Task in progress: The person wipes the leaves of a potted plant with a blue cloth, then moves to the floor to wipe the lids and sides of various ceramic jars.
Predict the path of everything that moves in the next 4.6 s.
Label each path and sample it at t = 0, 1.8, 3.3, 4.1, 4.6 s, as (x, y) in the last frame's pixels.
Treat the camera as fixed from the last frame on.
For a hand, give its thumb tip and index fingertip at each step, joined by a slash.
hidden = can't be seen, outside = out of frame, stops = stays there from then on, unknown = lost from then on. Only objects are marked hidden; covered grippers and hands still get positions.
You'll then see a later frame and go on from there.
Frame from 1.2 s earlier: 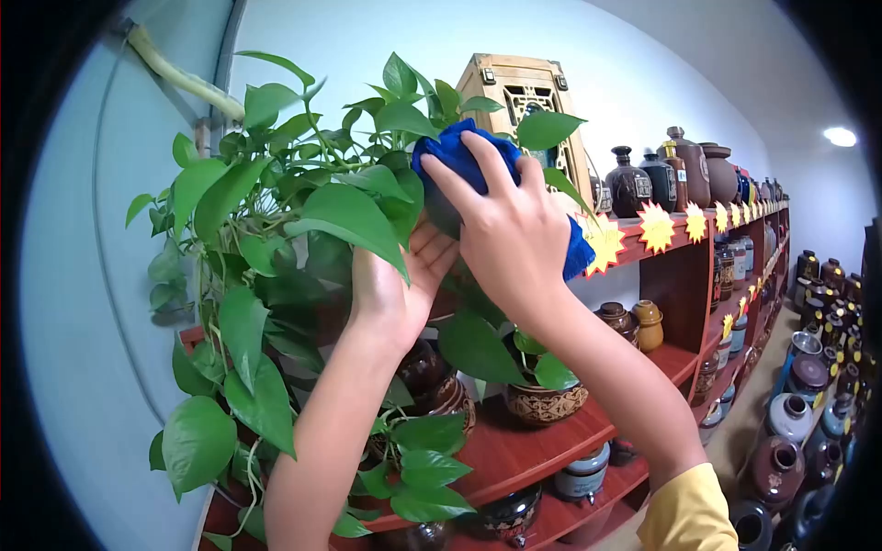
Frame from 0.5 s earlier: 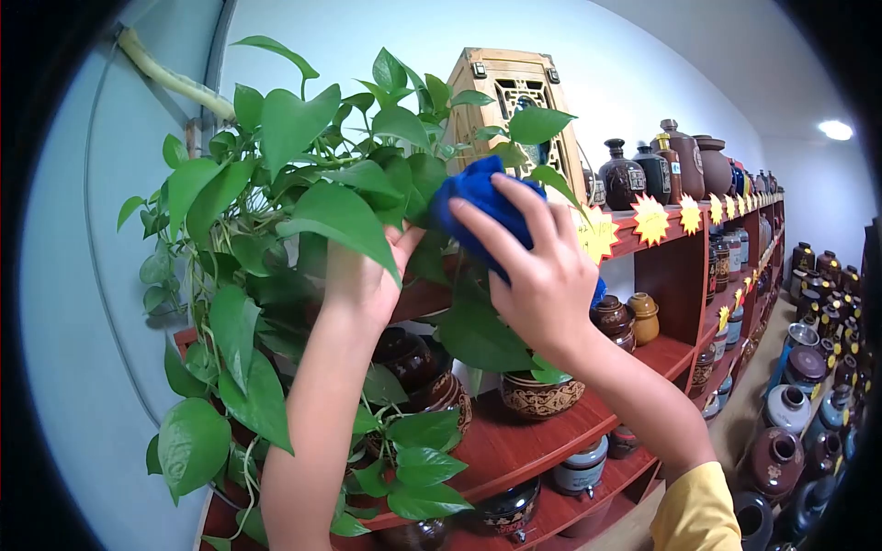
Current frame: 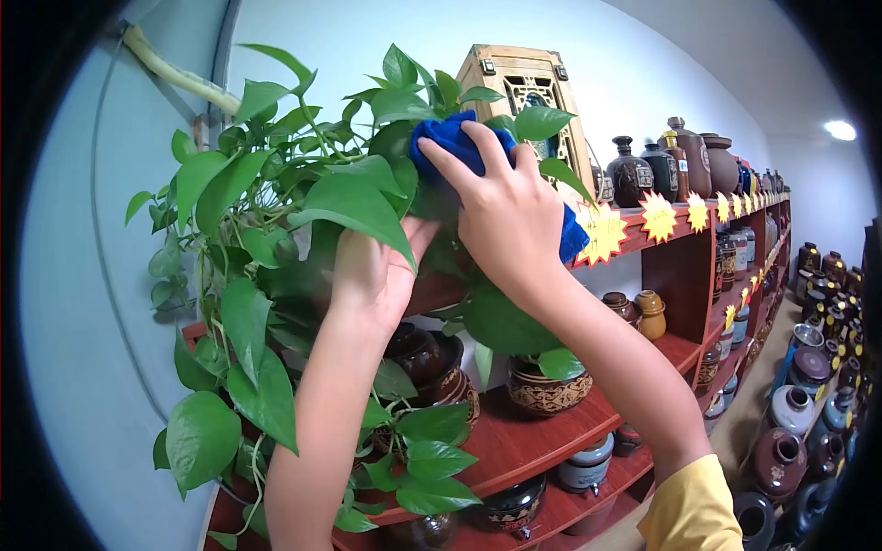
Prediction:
blue cloth: (471, 157) (610, 426) hidden (514, 114) (549, 242)
left hand: (391, 184)/(404, 179) (508, 495)/(499, 441) unknown
right hand: (472, 189)/(438, 147) (617, 423)/(642, 375) unknown

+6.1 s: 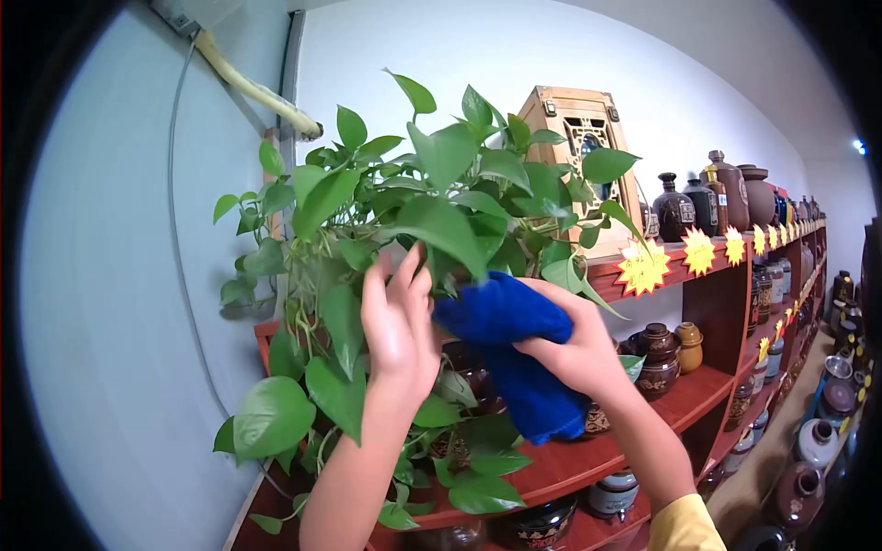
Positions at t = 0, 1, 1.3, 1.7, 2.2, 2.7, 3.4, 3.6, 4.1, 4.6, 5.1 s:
blue cloth: (513, 337) (442, 265) (475, 321) (592, 290) (523, 321) (630, 276) (506, 233) (533, 270) (610, 139) (451, 148) (458, 218)
left hand: (379, 252)/(434, 241) (378, 271)/(428, 235) (355, 260)/(433, 231) (418, 265)/(440, 238) (425, 276)/(453, 252) (472, 270)/(478, 258) (443, 250)/(465, 232) (424, 253)/(466, 229) (370, 162)/(378, 145) (375, 154)/(442, 139) (346, 189)/(429, 165)
right hand: (522, 339)/(503, 281) (487, 292)/(435, 234) (523, 358)/(476, 293) (614, 295)/(591, 224) (566, 353)/(528, 297) (649, 280)/(649, 208) (531, 248)/(509, 199) (552, 289)/(527, 239) (617, 121)/(614, 72) (483, 158)/(461, 124) (484, 236)/(446, 178)

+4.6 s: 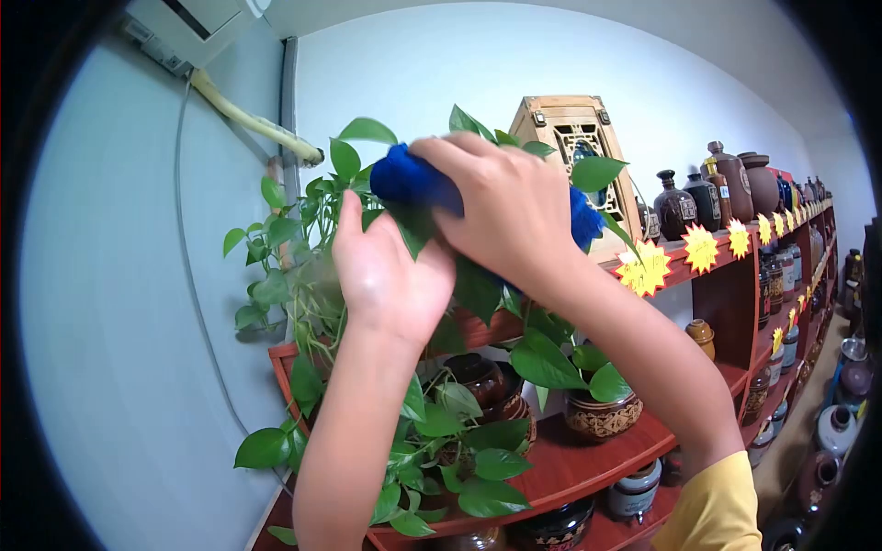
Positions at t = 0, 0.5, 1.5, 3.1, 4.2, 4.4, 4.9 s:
blue cloth: (425, 182) (434, 248) (467, 147) hidden (513, 426) (479, 434) (370, 419)
left hand: (357, 194)/(420, 170) (335, 227)/(410, 197) (347, 84)/(387, 136) unknown
right hand: (456, 188)/(432, 158) (460, 262)/(420, 212) (471, 117)/(466, 89) unknown

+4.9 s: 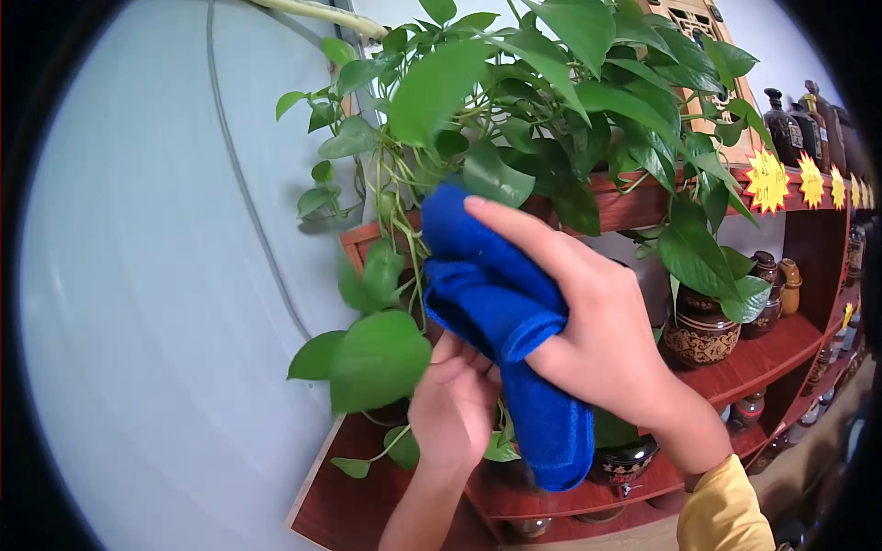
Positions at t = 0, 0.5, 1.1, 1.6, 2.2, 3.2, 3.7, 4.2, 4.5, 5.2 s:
blue cloth: (503, 317) (585, 395) (623, 310) (693, 307) (615, 281) (559, 341) (664, 342) (677, 312) (589, 274) (541, 288)
left hand: (452, 353)/(477, 302) (459, 321)/(457, 307) (450, 324)/(455, 293) (561, 350)/(429, 243) (489, 253)/(478, 211) (399, 237)/(462, 207) (501, 295)/(490, 237) (503, 211)/(516, 206) (489, 253)/(500, 229) (470, 251)/(489, 227)
right hand: (510, 314)/(499, 219) (582, 406)/(573, 315) (627, 296)/(646, 219) (699, 281)/(693, 198) (610, 228)/(611, 162) (570, 341)/(553, 242) (664, 329)/(650, 248) (682, 295)/(672, 207) (589, 233)/(589, 155) (552, 260)/(545, 185)

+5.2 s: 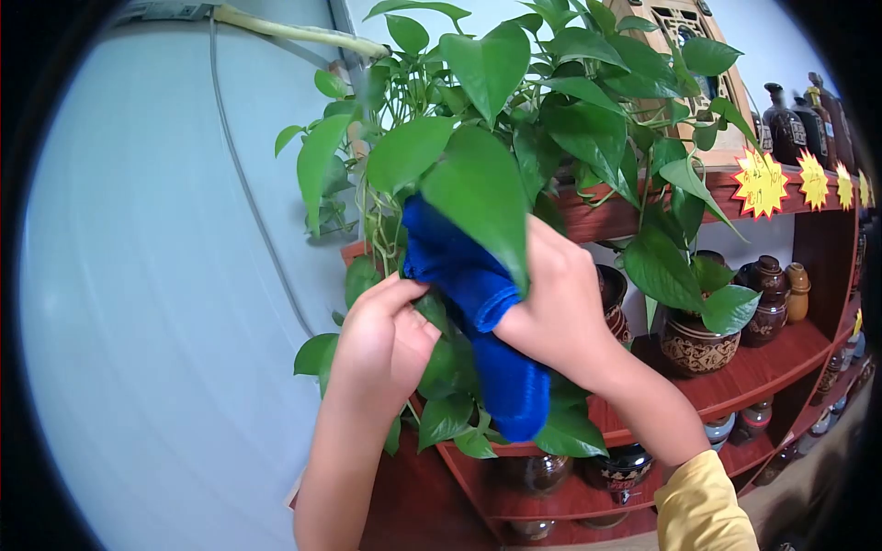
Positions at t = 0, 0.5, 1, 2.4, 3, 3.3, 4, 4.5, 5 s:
blue cloth: (475, 303) (495, 268) (596, 285) (463, 302) (451, 287) (492, 338) (521, 270) (466, 254) (491, 306)
left hand: (421, 271)/(441, 250) (416, 265)/(429, 247) (506, 342)/(508, 296) (375, 272)/(432, 247) (380, 273)/(436, 251) (380, 275)/(429, 254) (427, 290)/(425, 269) (398, 290)/(411, 269) (390, 287)/(409, 282)
right hand: (489, 279)/(477, 214) (499, 260)/(497, 185) (597, 268)/(617, 206) (455, 260)/(444, 219) (461, 261)/(442, 215) (486, 320)/(459, 275) (508, 249)/(502, 192) (472, 225)/(456, 181) (515, 309)/(487, 256)

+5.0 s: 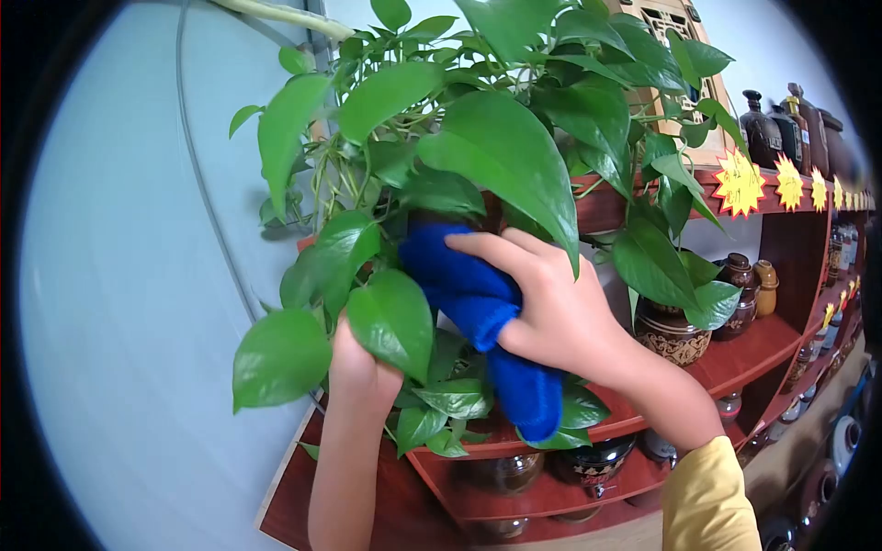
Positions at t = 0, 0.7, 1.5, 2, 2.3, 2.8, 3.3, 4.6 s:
blue cloth: (475, 306) (663, 469) (569, 339) (595, 392) (648, 429) outside outside (333, 174)
left hand: (357, 285)/(378, 278) (448, 535)/(453, 517) (428, 307)/(488, 272) (460, 358)/(457, 303) (583, 504)/(566, 455) outside/(433, 516) outside (225, 158)/(294, 158)
right hand: (502, 308)/(470, 248) (660, 455)/(670, 431) (572, 293)/(554, 241) (602, 373)/(579, 328) (664, 433)/(642, 399) outside/(487, 509) outside/(413, 550) (255, 125)/(281, 73)

